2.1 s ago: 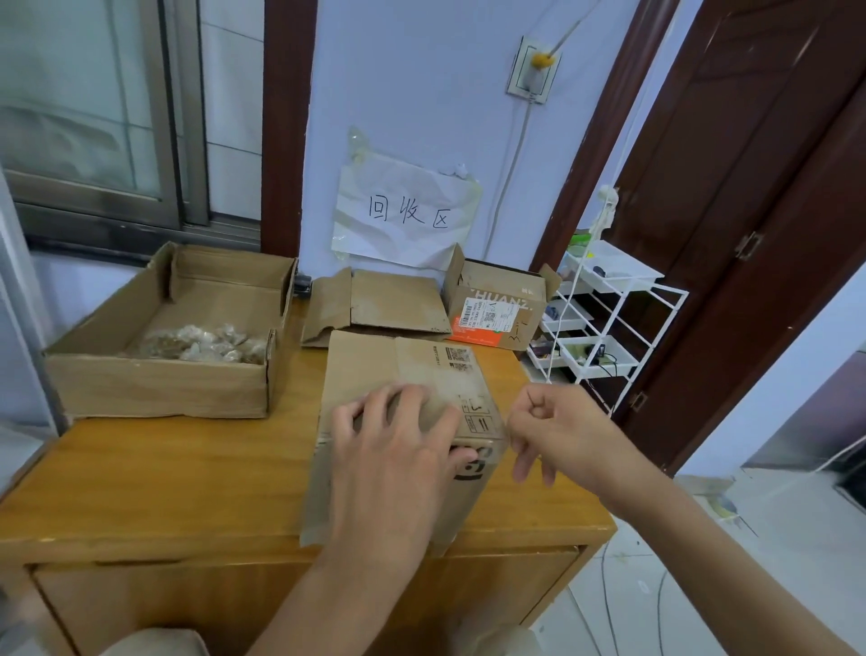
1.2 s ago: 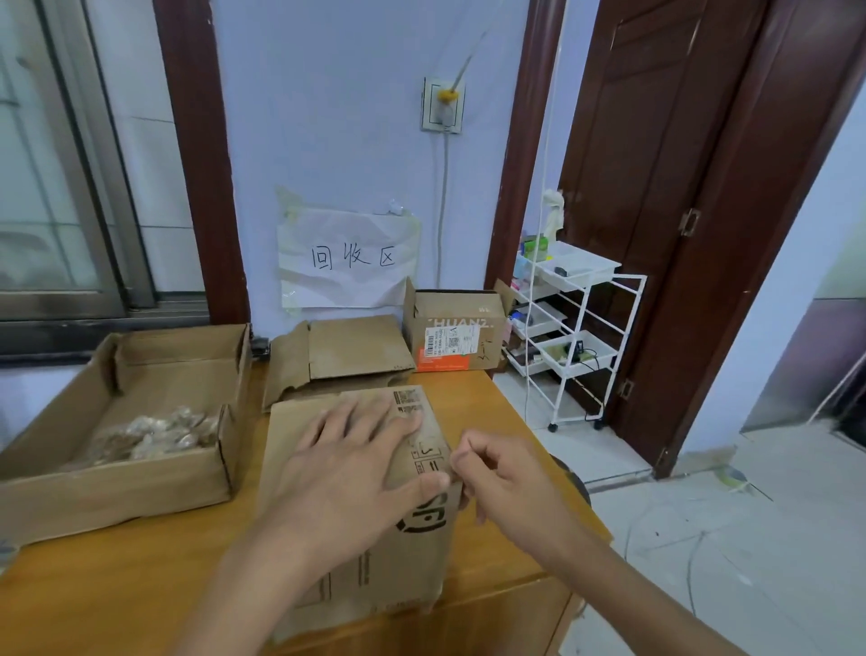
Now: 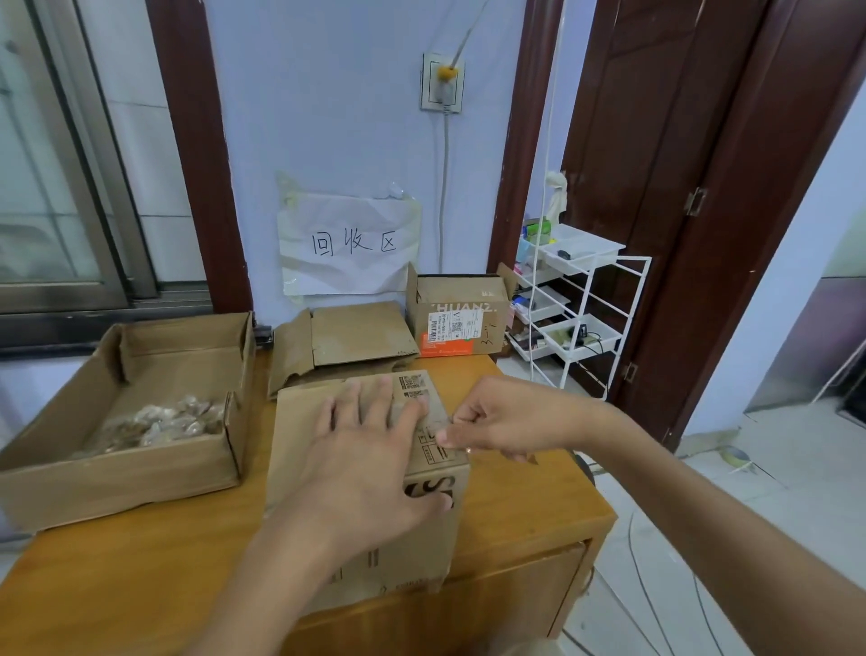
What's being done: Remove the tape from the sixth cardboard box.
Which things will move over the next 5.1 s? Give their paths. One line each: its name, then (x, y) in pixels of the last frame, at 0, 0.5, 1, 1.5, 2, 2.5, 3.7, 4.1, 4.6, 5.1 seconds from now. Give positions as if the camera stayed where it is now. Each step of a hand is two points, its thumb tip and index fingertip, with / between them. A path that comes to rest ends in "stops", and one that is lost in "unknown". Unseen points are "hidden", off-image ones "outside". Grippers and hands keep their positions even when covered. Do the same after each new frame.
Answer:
brown SF cardboard box: (368, 480) (365, 476) (367, 480) (367, 482) (370, 482) (370, 481) (370, 478) (371, 480) (370, 478) (396, 442)
left hand: (452, 487)/(424, 384) (448, 493)/(422, 386) (450, 493)/(423, 393) (454, 495)/(424, 400) (456, 493)/(427, 398) (459, 491)/(425, 392) (462, 487)/(429, 381) (462, 488)/(424, 380) (460, 489)/(430, 389) (384, 342)/(376, 330)
right hand: (435, 433)/(491, 446) (446, 438)/(468, 479) (444, 427)/(480, 438) (451, 434)/(463, 461) (437, 425)/(474, 425) (449, 424)/(466, 454) (427, 406)/(460, 426) (441, 401)/(467, 416) (420, 383)/(442, 414) (417, 316)/(433, 332)

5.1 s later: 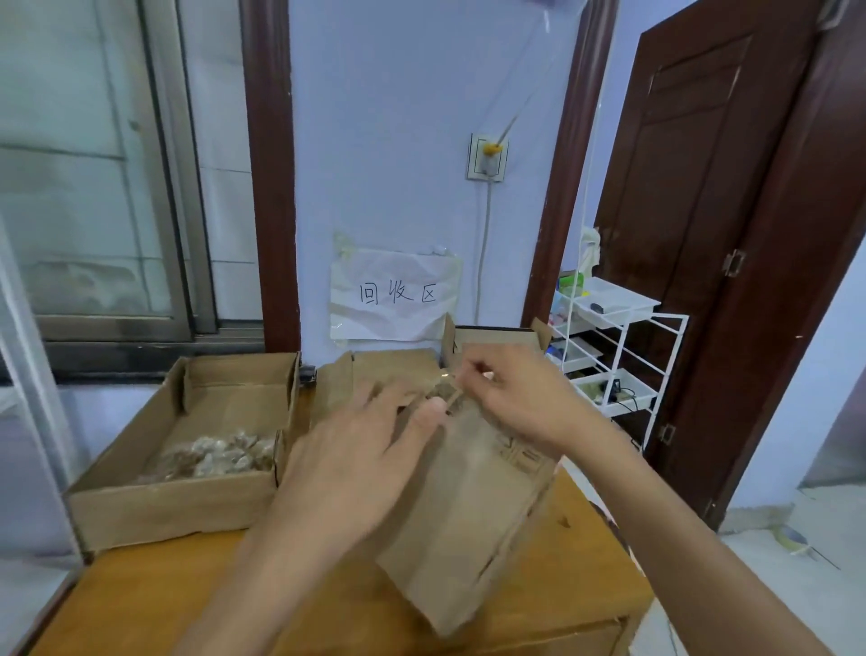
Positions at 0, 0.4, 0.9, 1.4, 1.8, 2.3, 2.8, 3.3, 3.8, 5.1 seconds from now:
brown SF cardboard box: (440, 494) (438, 500) (443, 529) (427, 539) (416, 546) (413, 540) (410, 463) (378, 462) (439, 489) (446, 519)
left hand: (439, 401)/(427, 386) (413, 409)/(398, 425) (419, 427)/(395, 440) (375, 435)/(371, 452) (369, 439)/(355, 441) (364, 432)/(342, 469) (373, 417)/(378, 448) (357, 411)/(337, 443) (363, 467)/(347, 487) (399, 445)/(369, 405)
right hand: (462, 373)/(476, 389) (415, 407)/(438, 414) (434, 409)/(440, 425) (409, 418)/(428, 440) (400, 434)/(417, 456) (395, 431)/(414, 446) (385, 478)/(402, 409) (397, 438)/(375, 397) (465, 454)/(415, 422) (400, 505)/(410, 488)

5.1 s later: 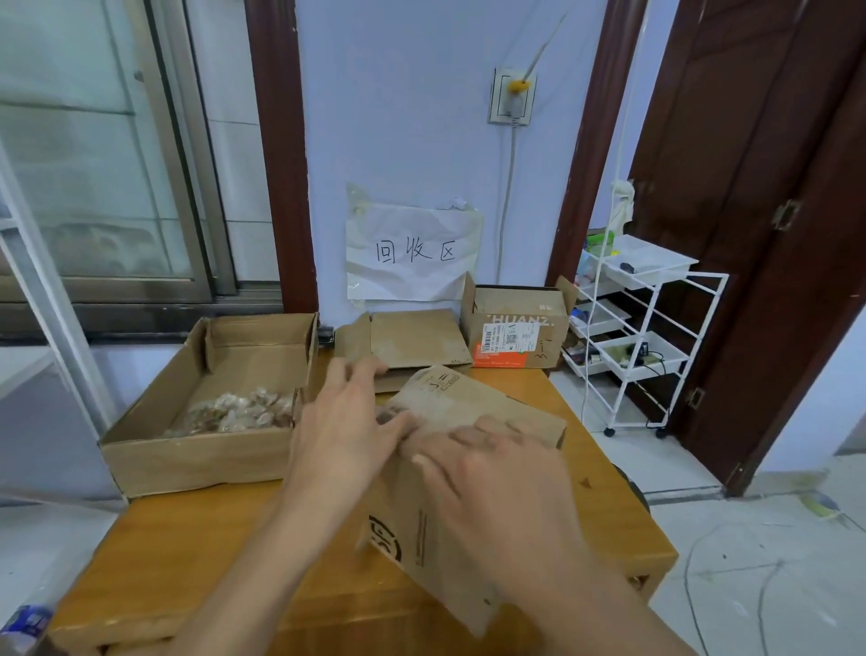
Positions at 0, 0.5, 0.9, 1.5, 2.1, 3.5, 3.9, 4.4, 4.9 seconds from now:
brown SF cardboard box: (463, 480) (458, 494) (459, 416) (410, 472) (417, 470) (416, 469) (416, 472) (417, 471) (426, 468)
left hand: (415, 405)/(385, 365) (412, 415)/(346, 395) (424, 350)/(437, 302) (466, 455)/(435, 380) (472, 486)/(442, 380) (470, 474)/(442, 393) (473, 476)/(443, 392) (476, 466)/(484, 408) (484, 456)/(493, 418)
right hand: (415, 465)/(426, 448) (507, 416)/(519, 422) (544, 372)/(528, 361) (492, 435)/(463, 405) (518, 442)/(512, 432) (511, 447)/(493, 418) (479, 419)/(513, 417) (499, 421)/(511, 441) (482, 411)/(477, 373)

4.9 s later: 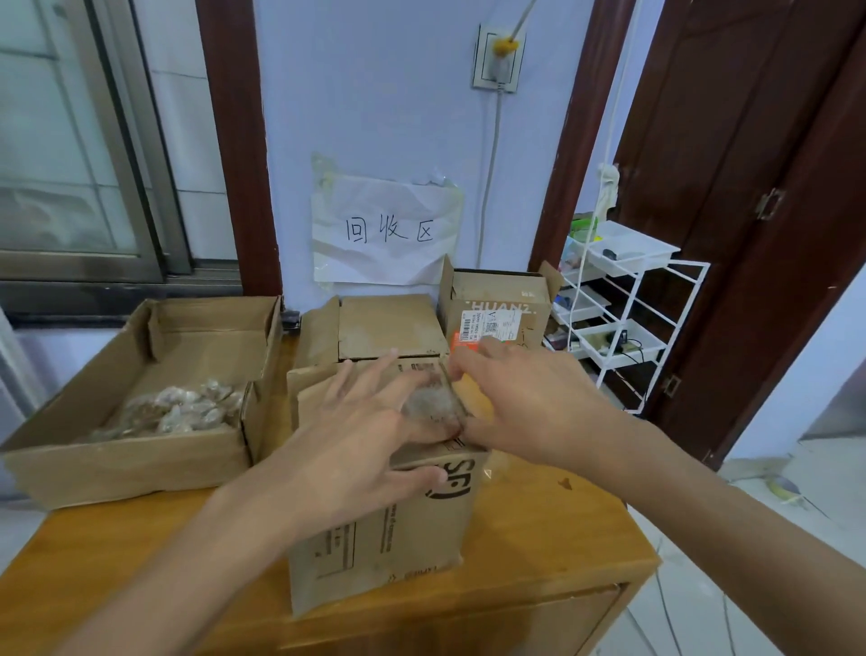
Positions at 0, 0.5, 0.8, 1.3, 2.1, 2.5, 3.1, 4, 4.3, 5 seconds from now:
brown SF cardboard box: (387, 484) (386, 474) (382, 478) (383, 477) (379, 479) (386, 481) (427, 385) (379, 461) (364, 459) (360, 457)
small piece of clear tape: (460, 406) (456, 395) (448, 398) (441, 395) (474, 395) (463, 381) (483, 270) (490, 517) (528, 524) (453, 475)
left hand: (455, 471)/(467, 424) (434, 481)/(443, 423) (409, 485)/(431, 429) (412, 485)/(431, 431) (422, 490)/(426, 431) (460, 483)/(424, 452) (417, 295)/(386, 315) (423, 499)/(408, 468) (391, 487)/(380, 448) (416, 453)/(419, 451)
right hand: (454, 415)/(450, 371) (465, 411)/(475, 413) (450, 403)/(460, 411) (439, 402)/(440, 404) (492, 389)/(475, 392) (462, 377)/(460, 388) (494, 275)/(498, 298) (495, 489)/(499, 504) (561, 497)/(543, 495) (482, 453)/(457, 457)

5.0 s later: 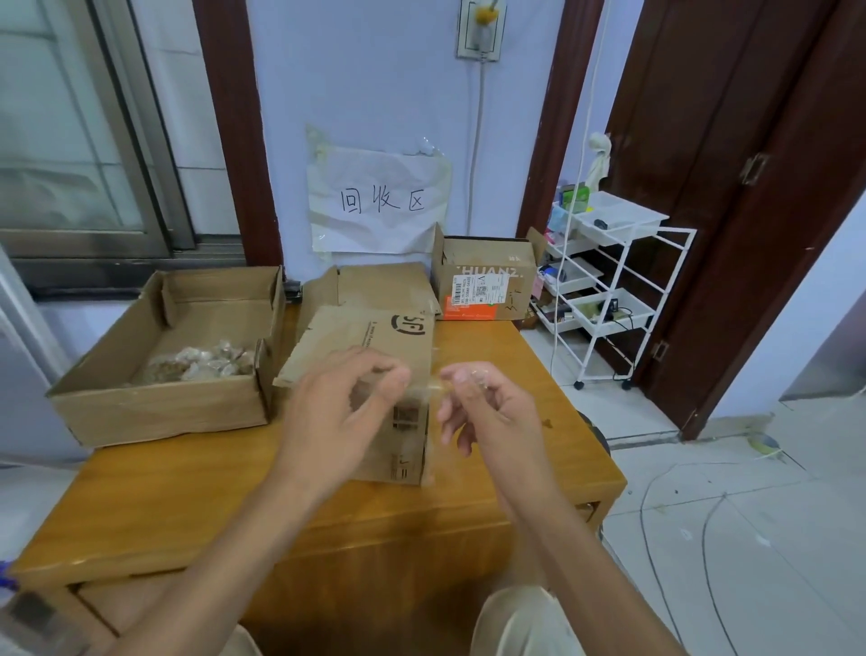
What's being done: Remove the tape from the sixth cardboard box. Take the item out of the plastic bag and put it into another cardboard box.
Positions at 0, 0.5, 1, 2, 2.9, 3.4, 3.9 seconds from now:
small piece of clear tape: (436, 385) (341, 374) (178, 348) (238, 314) hidden hidden hidden
long strip of clear tape: (432, 446) hidden hidden hidden hidden (409, 429) (438, 431)
left hand: (405, 370)/(409, 375) (336, 373)/(342, 379) (157, 350)/(168, 366) (215, 342)/(226, 338) (191, 373)/(203, 368) (414, 415)/(414, 351) (402, 411)/(408, 352)
right hand: (461, 373)/(441, 379) (355, 344)/(324, 349) (180, 327)/(203, 343) (251, 298)/(246, 310) (215, 291)/(210, 302) (397, 406)/(448, 388) (436, 428)/(449, 444)

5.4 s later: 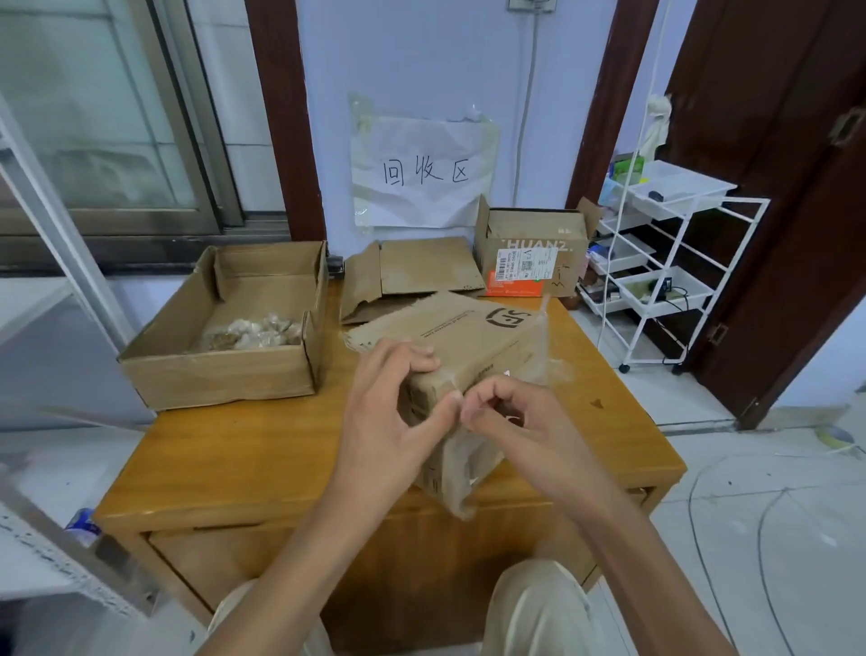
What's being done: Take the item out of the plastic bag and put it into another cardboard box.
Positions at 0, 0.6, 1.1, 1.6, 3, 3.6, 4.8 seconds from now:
brown SF cardboard box: (453, 379) (456, 366) (452, 367) (472, 370) (454, 334) (463, 336) (452, 356)
long strip of clear tape: (480, 419) (489, 417) (494, 400) (519, 397) (506, 314) (537, 296) (588, 278)
left hand: (461, 397)/(439, 374) (481, 416)/(455, 386) (471, 408)/(450, 373) (477, 331)/(453, 310) (447, 334)/(432, 305) (442, 344)/(432, 313) (482, 344)/(451, 308)
right hand: (456, 413)/(461, 425) (476, 410)/(475, 425) (490, 422)/(493, 429) (508, 406)/(533, 376) (517, 326)/(514, 330) (567, 280)/(568, 274) (654, 275)/(666, 251)

